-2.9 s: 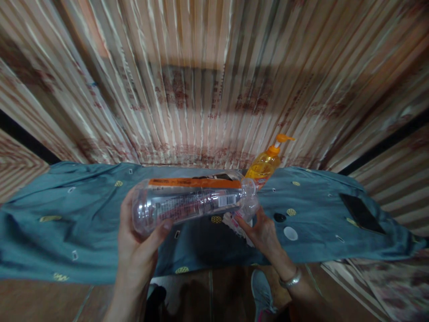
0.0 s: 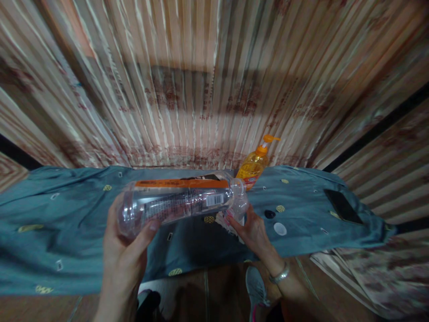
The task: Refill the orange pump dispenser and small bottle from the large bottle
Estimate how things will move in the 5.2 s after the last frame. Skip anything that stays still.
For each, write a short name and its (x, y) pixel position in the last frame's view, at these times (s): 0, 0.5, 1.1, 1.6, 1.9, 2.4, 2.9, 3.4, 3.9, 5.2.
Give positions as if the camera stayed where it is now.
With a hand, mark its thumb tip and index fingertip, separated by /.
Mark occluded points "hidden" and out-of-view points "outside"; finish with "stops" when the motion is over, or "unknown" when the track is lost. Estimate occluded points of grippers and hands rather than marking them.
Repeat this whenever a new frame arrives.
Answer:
left hand: (161, 214)/(134, 189) (159, 214)/(135, 189) (158, 215)/(133, 187) (159, 218)/(137, 187) (155, 218)/(134, 187) (155, 220)/(133, 188) (157, 217)/(136, 187) stops

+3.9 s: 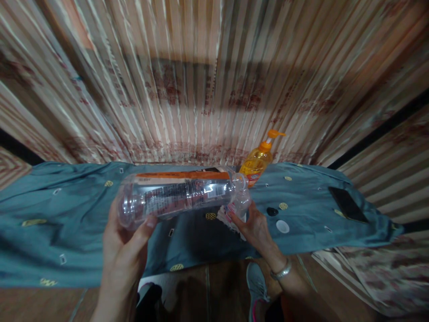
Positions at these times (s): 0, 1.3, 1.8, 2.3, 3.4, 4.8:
left hand: (157, 210)/(141, 183) (157, 211)/(134, 181) (157, 211)/(132, 179) unknown

